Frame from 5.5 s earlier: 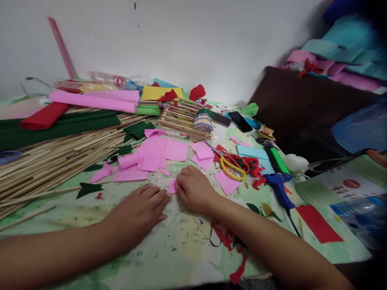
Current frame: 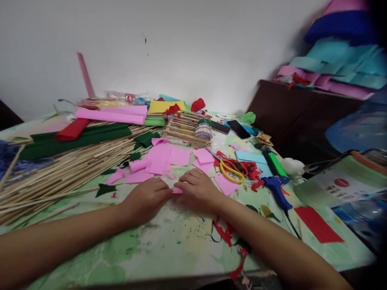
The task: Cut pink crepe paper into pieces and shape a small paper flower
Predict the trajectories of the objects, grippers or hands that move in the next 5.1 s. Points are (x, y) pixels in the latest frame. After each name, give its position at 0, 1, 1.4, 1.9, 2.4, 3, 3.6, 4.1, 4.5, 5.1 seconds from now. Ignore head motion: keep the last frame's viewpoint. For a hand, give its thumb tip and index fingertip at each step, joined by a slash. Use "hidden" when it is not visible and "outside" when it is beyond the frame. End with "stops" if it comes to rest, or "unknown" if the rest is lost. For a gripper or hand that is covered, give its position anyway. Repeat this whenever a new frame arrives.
left hand: (170, 195)/(172, 196) (171, 211)/(171, 203) (170, 213)/(172, 199) (171, 216)/(173, 201) (171, 216)/(173, 200) (171, 201)/(174, 202) (173, 193)/(172, 196) (173, 188)/(168, 196) (170, 183)/(166, 194) (175, 187)/(172, 194)
right hand: (176, 200)/(175, 189) (176, 188)/(181, 191) (177, 188)/(181, 191) (177, 187)/(182, 190) (174, 193)/(182, 187) (181, 189)/(176, 186) (176, 192)/(175, 193) (180, 185)/(181, 190) (182, 181)/(185, 186) (178, 186)/(178, 183)

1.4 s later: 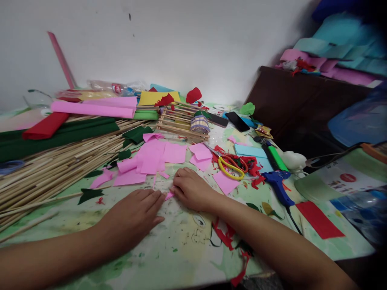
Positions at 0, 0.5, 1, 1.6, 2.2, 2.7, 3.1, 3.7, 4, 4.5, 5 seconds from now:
small folded pink crepe paper: (169, 195) (170, 194) (174, 189) (174, 189) (168, 189) (172, 189) (173, 185) (174, 185) (174, 187) (172, 186) (166, 173)
yellow-handled scissors: (226, 164) (226, 164) (226, 164) (226, 164) (226, 164) (226, 164) (226, 164) (226, 164) (226, 164) (226, 164) (221, 158)
left hand: (164, 217)/(167, 200) (165, 220)/(168, 202) (166, 220)/(168, 201) (165, 204)/(169, 203) (167, 194)/(166, 198) (167, 190)/(162, 198) (163, 184)/(160, 196) (169, 189)/(167, 196) (169, 193)/(169, 197) (168, 191)/(160, 200) (171, 168)/(166, 175)
right hand: (172, 188)/(177, 191) (172, 187)/(178, 190) (168, 194)/(178, 187) (177, 190)/(170, 187) (171, 193)/(170, 194) (175, 186)/(176, 190) (177, 181)/(180, 187) (172, 187)/(172, 184) (174, 189)/(171, 187) (190, 174)/(181, 166) (225, 164)/(226, 160)

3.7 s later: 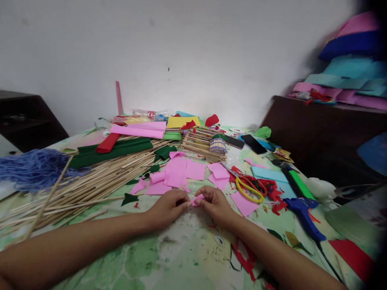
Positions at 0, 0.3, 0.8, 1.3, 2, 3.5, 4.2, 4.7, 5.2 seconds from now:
small folded pink crepe paper: (196, 200) (196, 201) (195, 200) (190, 187) (183, 182) (188, 179) (189, 180) (190, 181) (186, 183)
yellow-handled scissors: (243, 184) (243, 184) (243, 184) (238, 179) (250, 182) (211, 205) stops
left hand: (192, 202)/(189, 209) (192, 206)/(191, 211) (191, 204)/(183, 212) (195, 184)/(189, 189) (186, 181)/(186, 186) (192, 187)/(191, 187) (191, 186)/(189, 188) (190, 187)/(188, 191) (192, 184)/(188, 189)
right hand: (195, 201)/(195, 198) (196, 204)/(193, 201) (209, 191)/(202, 183) (243, 186)/(244, 181) (251, 182)/(252, 179) (202, 215)/(205, 186) (203, 214)/(205, 194) (202, 213)/(211, 203) (203, 206)/(213, 204)

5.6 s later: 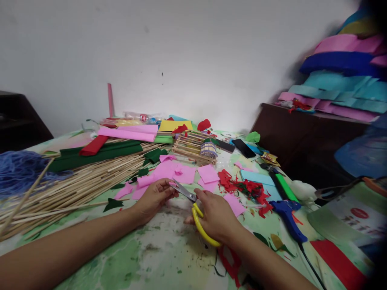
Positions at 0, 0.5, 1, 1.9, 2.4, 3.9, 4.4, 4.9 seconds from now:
small folded pink crepe paper: (174, 184) (175, 186) (173, 185) (172, 186) (173, 188) (182, 198) (177, 191) (180, 184)
yellow-handled scissors: (197, 209) (196, 208) (196, 210) (197, 211) (197, 211) (204, 198) (202, 197) (194, 189)
left hand: (177, 187)/(176, 185) (178, 189)/(177, 188) (178, 189)/(178, 190) (176, 192)/(175, 193) (176, 193)/(174, 193) (182, 206)/(173, 213) (179, 196)/(173, 201) (182, 185)/(181, 190)
right hand: (187, 214)/(195, 191) (185, 216)/(193, 193) (186, 216)/(194, 199) (188, 217)/(198, 206) (188, 216)/(197, 206) (198, 201)/(206, 194) (202, 200)/(203, 184) (180, 192)/(189, 181)

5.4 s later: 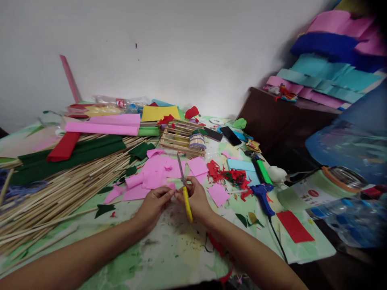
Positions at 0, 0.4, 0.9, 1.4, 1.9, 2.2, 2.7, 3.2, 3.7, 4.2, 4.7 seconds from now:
small folded pink crepe paper: (172, 188) (172, 189) (170, 192) (172, 195) (176, 196) (164, 187) (163, 185) (164, 185) (162, 185) (162, 184) (167, 190)
yellow-handled scissors: (185, 191) (186, 191) (185, 192) (184, 196) (185, 197) (186, 199) (185, 199) (186, 200) (186, 200) (185, 201) (194, 186)
left hand: (176, 191)/(175, 196) (175, 192)/(174, 199) (173, 196)/(173, 198) (175, 197)/(175, 188) (176, 197)/(177, 195) (169, 189)/(168, 188) (169, 188)/(167, 187) (168, 190)/(166, 190) (168, 190)/(166, 189) (169, 190)/(167, 189) (168, 185)/(167, 184)
right hand: (173, 196)/(182, 182) (174, 195)/(182, 183) (172, 200)/(181, 185) (177, 203)/(179, 189) (180, 199)/(183, 185) (181, 202)/(185, 185) (180, 203)/(185, 188) (180, 204)/(185, 190) (179, 205)/(185, 191) (179, 205)/(185, 192) (189, 188)/(197, 180)

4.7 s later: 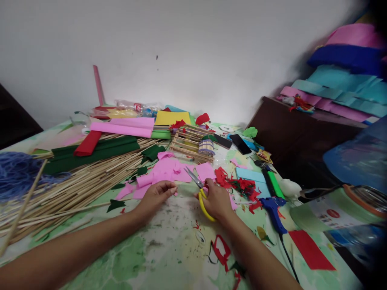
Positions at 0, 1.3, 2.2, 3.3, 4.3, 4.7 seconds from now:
yellow-handled scissors: (201, 192) (206, 186) (222, 177) (219, 189) stops
pink crepe paper rectangle: (184, 172) (186, 171) (196, 175) (184, 217) (181, 211) (181, 209)
left hand: (176, 188)/(176, 187) (184, 187)/(187, 186) (185, 189)/(188, 187) (176, 233)/(176, 236) (175, 210)/(170, 215) (176, 205)/(169, 212)
right hand: (196, 193)/(205, 186) (206, 186)/(212, 182) (223, 178)/(228, 169) (192, 234)/(194, 238) (189, 204)/(192, 207) (188, 203)/(192, 204)

